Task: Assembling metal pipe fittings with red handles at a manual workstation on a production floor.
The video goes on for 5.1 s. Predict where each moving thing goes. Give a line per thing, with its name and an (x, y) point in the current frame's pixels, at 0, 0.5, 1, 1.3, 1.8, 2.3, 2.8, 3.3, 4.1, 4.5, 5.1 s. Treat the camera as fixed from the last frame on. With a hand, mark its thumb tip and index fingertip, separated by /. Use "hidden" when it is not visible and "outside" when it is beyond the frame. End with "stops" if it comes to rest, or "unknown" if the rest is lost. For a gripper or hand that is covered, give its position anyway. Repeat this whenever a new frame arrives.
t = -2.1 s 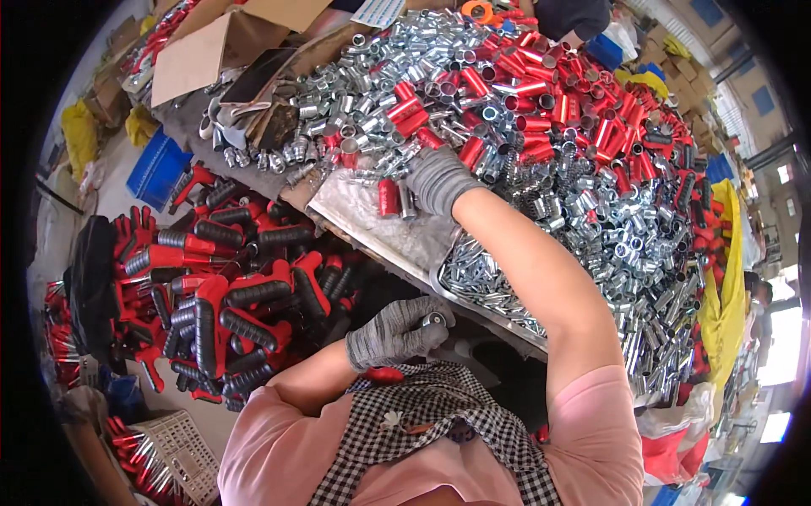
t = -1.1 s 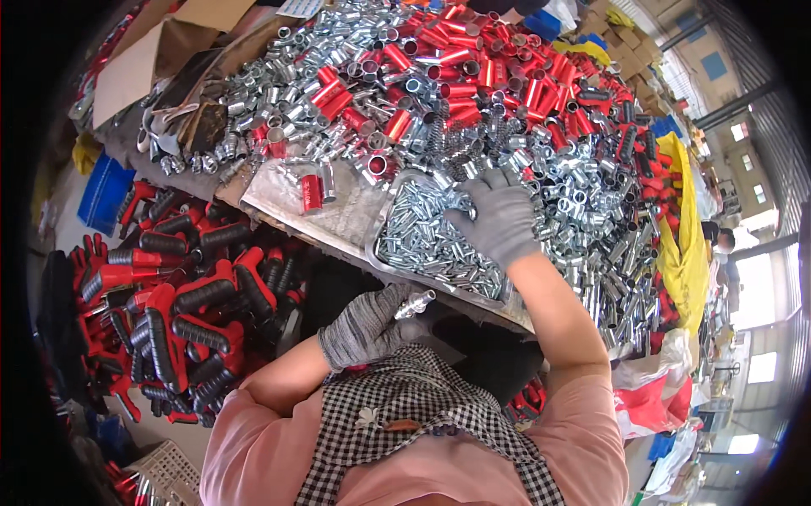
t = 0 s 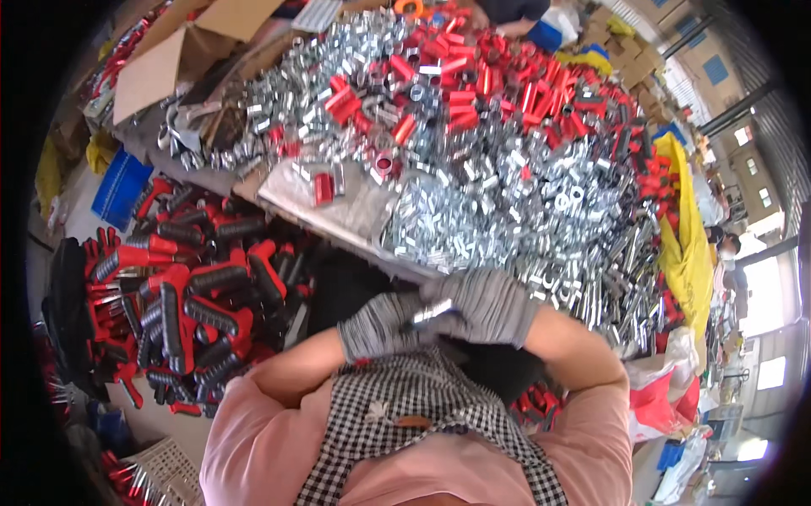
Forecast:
red-handled tool with steel barrel: (405, 329) (399, 319) (392, 318) (396, 315) (416, 325) (435, 325) (424, 339) (423, 337) (424, 334) (426, 336) (404, 307)
short steel collar: (476, 281) (482, 281) (434, 317) (427, 320) (454, 333) (518, 322) (458, 342) (453, 331) (459, 332) (456, 337) (336, 272)
small steel nozzle: (440, 309) (435, 302) (428, 301) (428, 298) (462, 313) (474, 317) hidden hidden (475, 332) (426, 312) (315, 263)
left hand: (433, 333)/(446, 307) (429, 334)/(427, 308) (417, 335)/(415, 299) (423, 333)/(423, 292) (444, 345)/(448, 314) (452, 341)/(457, 319) (436, 357)/(455, 337) (444, 354)/(452, 328) (449, 353)/(458, 327) (450, 354)/(454, 329) (396, 290)/(396, 297)
right hand: (430, 330)/(427, 288) (474, 304)/(478, 266) (428, 338)/(446, 316) (437, 341)/(434, 323) (449, 353)/(442, 329) (508, 337)/(518, 315) (454, 357)/(454, 315) (458, 361)/(456, 331) (469, 348)/(472, 295) (462, 348)/(460, 316) (464, 347)/(450, 311)

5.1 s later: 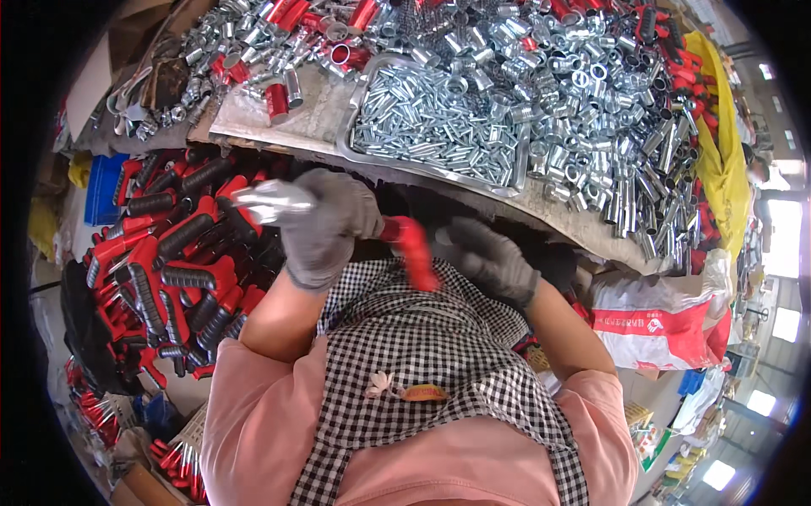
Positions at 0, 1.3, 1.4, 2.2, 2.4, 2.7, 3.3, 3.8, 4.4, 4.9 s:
red-handled tool with steel barrel: (367, 225) (475, 277) (476, 277) hidden hidden hidden (501, 297) (535, 339) (569, 334) hidden
short steel collar: (269, 200) hidden hidden hidden hidden hidden (459, 236) (491, 268) (529, 253) hidden
small steel nozzle: (241, 197) hidden hidden hidden hidden hidden (451, 223) (482, 227) (518, 232) hidden
left hand: (350, 206)/(358, 213) (477, 255)/(482, 261) (477, 255)/(481, 262) (433, 259)/(428, 255) (449, 266)/(443, 265) (464, 263)/(460, 268) (446, 209)/(463, 224) (571, 324)/(543, 327) (570, 248)/(593, 222) (507, 265)/(514, 256)
right hand: (467, 266)/(450, 219) (476, 263)/(471, 262) (477, 257)/(470, 256) (443, 233)/(447, 211) (446, 238)/(447, 215) (448, 254)/(445, 231) (520, 328)/(504, 298) (530, 342)/(489, 333) (594, 376)/(582, 342) (524, 299)/(539, 290)

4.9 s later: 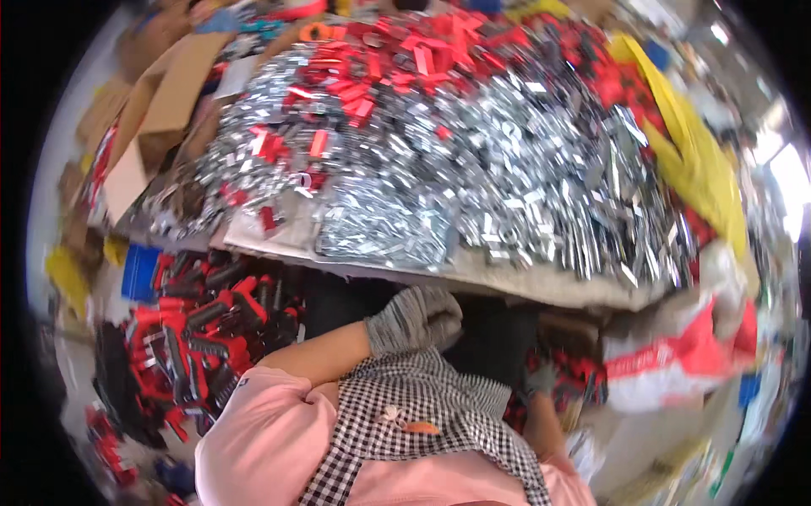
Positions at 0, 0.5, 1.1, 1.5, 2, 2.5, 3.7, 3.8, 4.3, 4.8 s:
slim steel inner tube: hidden hidden hidden hidden hidden hidden (449, 326) (450, 328) (450, 314) (433, 328)
left hand: (453, 328)/(458, 319) (379, 251)/(378, 237) (325, 152)/(324, 145) (379, 211)/(385, 185) (310, 139)/(309, 135) (271, 161)/(277, 168) (421, 322)/(429, 318) (422, 319)/(428, 322) (406, 320)/(418, 295) (435, 347)/(446, 323)
right hand: (529, 364)/(543, 352) (527, 359)/(535, 346) (472, 316)/(468, 309) (384, 187)/(368, 187) (401, 228)/(395, 225) (405, 239)/(403, 229) (427, 327)/(428, 298) (430, 330)/(428, 302) (434, 324)/(440, 285) (415, 349)/(410, 320)

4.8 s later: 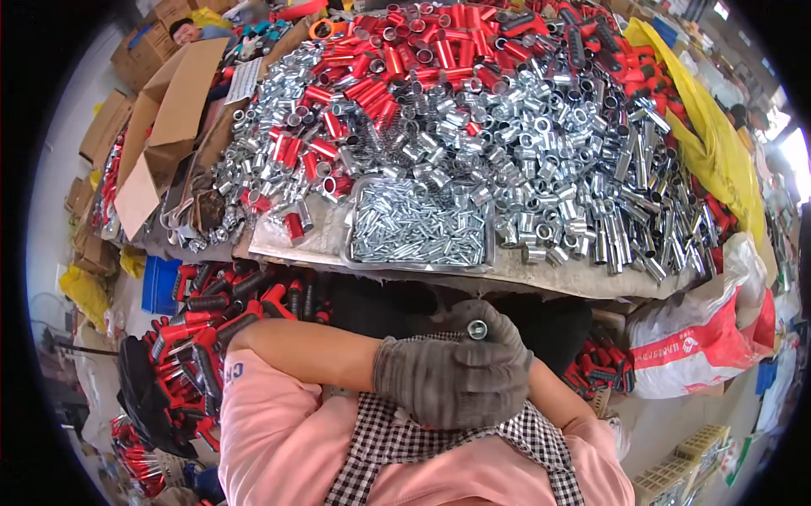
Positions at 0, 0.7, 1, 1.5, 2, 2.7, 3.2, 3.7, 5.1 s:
slim steel inner tube: (478, 330) (555, 288) (552, 282) (536, 272) (535, 289) (604, 300) (612, 294) (576, 275) (484, 313)
wide steel barrel tube: hidden hidden hidden hidden hidden hidden hidden (467, 279) (451, 298)
left hand: (485, 352)/(496, 328) (480, 125)/(492, 110) (429, 74)/(423, 60) (429, 43)/(433, 39) (478, 275)/(496, 245) (598, 284)/(613, 227) (601, 237)/(603, 229) (470, 239)/(480, 272) (440, 255)/(445, 238)
right hand: (460, 352)/(455, 323) (578, 303)/(562, 292) (570, 305)/(552, 282) (550, 300)/(544, 281) (546, 310)/(550, 291) (601, 318)/(605, 301) (612, 318)/(605, 308) (580, 293)/(573, 284) (463, 328)/(468, 303)

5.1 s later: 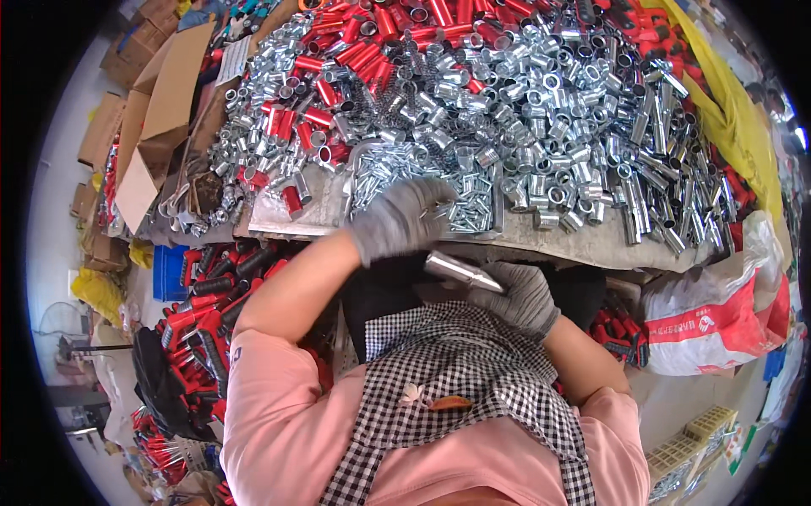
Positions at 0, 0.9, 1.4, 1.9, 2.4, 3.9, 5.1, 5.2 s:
wide steel barrel tube: (456, 268) (465, 284) (467, 295) (457, 302) (444, 272) (397, 326) hidden hidden
red metal sleeve: (293, 200) (293, 200) (293, 200) (293, 200) (293, 200) (384, 261) (433, 259) (440, 258)
left hand: (443, 223)/(448, 204) (434, 243)/(437, 249) (449, 297)/(444, 289) (448, 318)/(443, 289) (350, 215)/(336, 186) (377, 277)/(404, 239) (443, 279)/(438, 256) (445, 274)/(442, 251)
right hand: (470, 300)/(475, 273) (468, 309)/(477, 263) (466, 312)/(478, 277) (476, 315)/(474, 286) (471, 310)/(473, 282) (435, 316)/(434, 298) (464, 266)/(451, 228) (471, 265)/(456, 218)

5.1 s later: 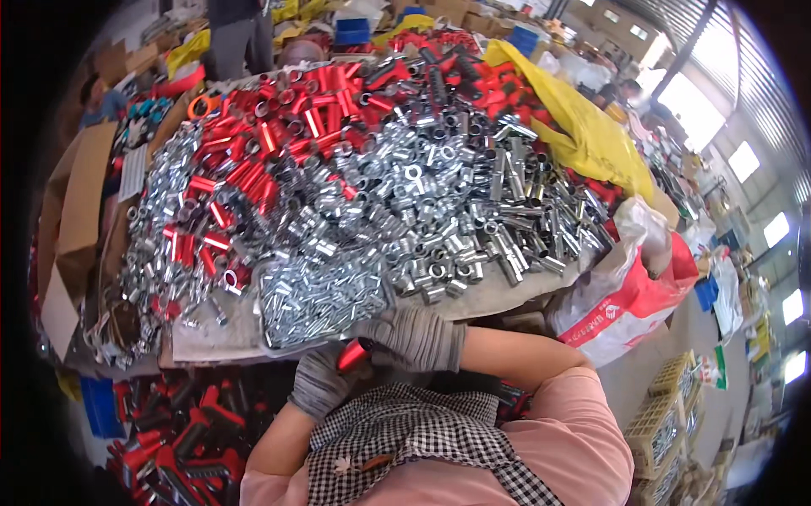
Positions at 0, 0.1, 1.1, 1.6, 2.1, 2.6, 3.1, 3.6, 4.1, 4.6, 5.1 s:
wide steel barrel tube: hidden hidden hidden (309, 367) (339, 428) (291, 338) (287, 339) (284, 340) (281, 340) (317, 406) (329, 409)
red metal sleeve: (351, 355) (356, 353) (345, 340) (362, 352) (390, 408) (367, 362) (377, 377) (371, 382) (369, 355) (379, 387) (382, 390)
red and black pistol-grip handle: hidden hidden (512, 135) (458, 324) (446, 362) (419, 379) (445, 343) (444, 339) (423, 364) (442, 343) (442, 347)
left hand: (364, 370)/(354, 351) (365, 365)/(356, 346) (365, 358)/(350, 318) (347, 366)/(341, 341) (383, 440)/(375, 428) (339, 350)/(336, 333) (367, 402)/(366, 384) (354, 401)/(349, 385) (340, 356)/(334, 334) (357, 417)/(362, 401) (364, 412)/(349, 406)
right hand: (380, 354)/(359, 325) (385, 351)/(360, 316) (517, 138)/(510, 127) (461, 348)/(434, 316) (442, 394)/(416, 401) (413, 376)/(389, 369) (435, 371)/(404, 366) (431, 375)/(403, 370) (407, 377)/(380, 355) (434, 372)/(408, 367) (421, 392)/(403, 368)

